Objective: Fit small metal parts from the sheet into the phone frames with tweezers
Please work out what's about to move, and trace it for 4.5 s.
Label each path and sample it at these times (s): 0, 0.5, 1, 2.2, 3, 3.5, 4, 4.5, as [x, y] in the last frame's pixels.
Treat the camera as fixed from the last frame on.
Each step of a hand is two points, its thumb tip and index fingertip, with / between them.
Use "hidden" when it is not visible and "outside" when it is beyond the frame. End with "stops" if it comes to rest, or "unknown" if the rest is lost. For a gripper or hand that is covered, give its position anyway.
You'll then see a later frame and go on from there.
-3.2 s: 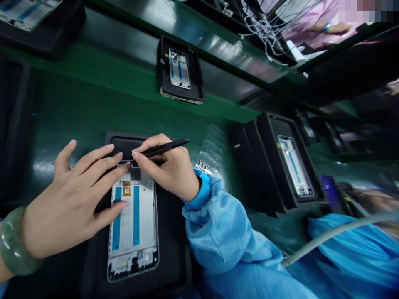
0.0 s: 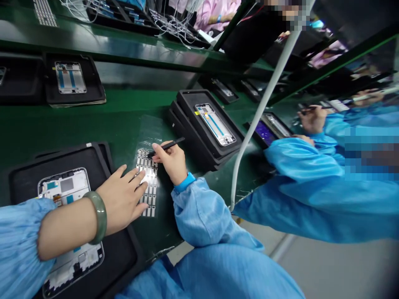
black tweezers: [167, 146] [158, 137] [77, 161] [86, 152] [91, 140] [84, 148] [82, 148] [77, 149]
small metal part: hidden [133, 149] [56, 196] [64, 172] stops
left hand: [148, 202]/[148, 185] [128, 196]/[135, 184] [53, 208]/[50, 228] [64, 203]/[62, 181] [65, 200]/[70, 177] [66, 200]/[70, 175] [66, 199]/[70, 177] [67, 200]/[68, 172]
right hand: [152, 144]/[158, 148] [145, 133]/[150, 139] [43, 181]/[65, 171] [57, 159]/[75, 161] [60, 147]/[75, 148] [62, 157]/[68, 153] [58, 158]/[66, 155] [52, 160]/[58, 158]

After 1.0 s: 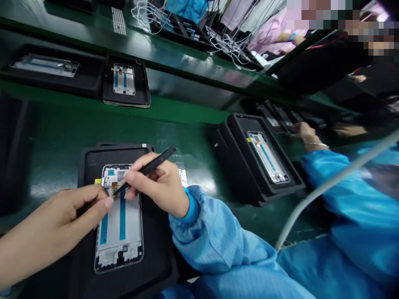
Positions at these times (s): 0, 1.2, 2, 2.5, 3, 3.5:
black tweezers: [147, 169] [140, 156] [150, 147] [140, 152] [138, 151] [134, 151]
small metal part: [110, 192] [114, 168] stops
left hand: [110, 204]/[99, 221] [111, 199]/[110, 177] [111, 196]/[117, 174] [112, 196]/[118, 172] [112, 195]/[117, 174] [113, 196]/[116, 169]
right hand: [121, 182]/[131, 173] [117, 156]/[127, 161] [124, 147]/[132, 149] [120, 156]/[125, 153] [117, 156]/[123, 154] [112, 157]/[116, 155]

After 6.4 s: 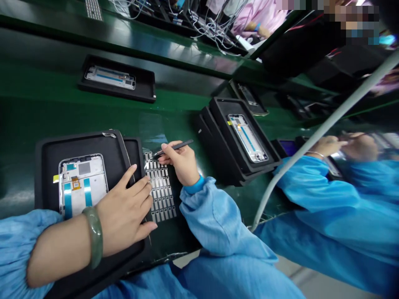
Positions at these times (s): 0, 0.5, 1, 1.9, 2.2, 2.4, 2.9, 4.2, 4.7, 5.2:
black tweezers: [173, 148] [143, 147] [101, 139] [93, 139] [93, 142] [88, 140] [95, 135] [85, 141] [90, 138] [88, 142]
small metal part: [148, 157] [112, 161] [67, 163] [65, 159] [67, 159] [63, 158] [67, 157] [62, 157] stops
left hand: [160, 222]/[152, 197] [111, 168]/[111, 167] [62, 182]/[64, 165] [67, 192]/[70, 165] [67, 188]/[77, 170] [67, 188]/[77, 169] [69, 189]/[78, 166] [69, 191]/[75, 166] stops
right hand: [162, 143]/[167, 148] [132, 136]/[135, 141] [73, 140]/[88, 143] [64, 144]/[81, 145] [63, 151]/[78, 148] [61, 149]/[77, 145] [70, 140]/[80, 135] [65, 147]/[67, 143] [66, 144]/[70, 142] [71, 146]/[70, 145]

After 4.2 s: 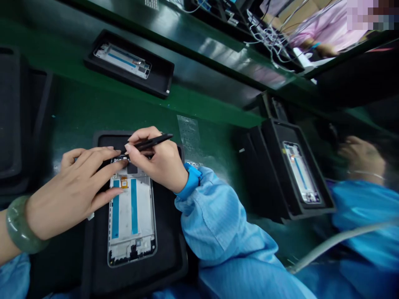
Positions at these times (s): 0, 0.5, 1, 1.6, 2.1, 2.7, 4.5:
black tweezers: [148, 145] [153, 143] [152, 147] [157, 149] [155, 154] [156, 151] hidden
black foam tray with phone frame: [133, 212] [133, 212] [133, 212] [133, 212] [133, 212] [133, 212] [185, 87]
right hand: [128, 147]/[131, 144] [130, 145]/[132, 143] [134, 147]/[134, 147] [135, 149]/[137, 147] [132, 152]/[133, 153] [132, 150]/[135, 148] [220, 102]/[217, 106]

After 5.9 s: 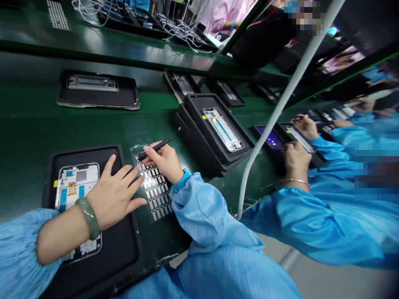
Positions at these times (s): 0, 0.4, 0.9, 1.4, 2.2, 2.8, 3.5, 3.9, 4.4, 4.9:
black tweezers: [155, 149] [153, 145] [107, 154] [110, 143] [89, 151] [95, 153] [90, 154] [94, 154] [94, 164] [95, 167]
small metal part: [137, 157] [125, 159] [76, 182] [79, 162] [62, 175] [71, 170] stops
left hand: [144, 197]/[145, 179] [129, 178]/[130, 170] [78, 185]/[73, 198] [74, 198]/[75, 172] [69, 192]/[70, 178] [79, 211]/[84, 193] stops
right hand: [143, 146]/[146, 150] [140, 140]/[141, 144] [84, 157]/[92, 153] [89, 142]/[96, 141] [66, 156]/[77, 155] [76, 160]/[80, 158] [72, 162]/[75, 162] [73, 161]/[77, 161] [73, 172]/[75, 169] [74, 175]/[74, 172]

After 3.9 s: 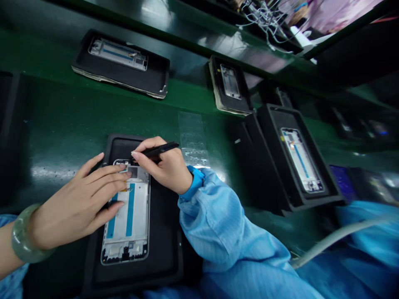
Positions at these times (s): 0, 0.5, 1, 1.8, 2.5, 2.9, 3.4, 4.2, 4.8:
black tweezers: [155, 151] [154, 165] [155, 169] [160, 153] [156, 154] [154, 154] [152, 153] [157, 152] [152, 157]
left hand: [120, 204]/[129, 188] [120, 204]/[128, 188] [120, 204]/[128, 189] [120, 204]/[130, 188] [121, 204]/[130, 187] [121, 203]/[131, 187] [120, 202]/[129, 187] [109, 181]/[97, 166] [110, 177]/[101, 159]
right hand: [133, 154]/[134, 153] [132, 167]/[133, 164] [132, 170]/[132, 166] [137, 158]/[139, 150] [135, 159]/[136, 154] [133, 159]/[135, 155] [131, 159]/[132, 155] [140, 150]/[140, 151] [132, 157]/[137, 156]

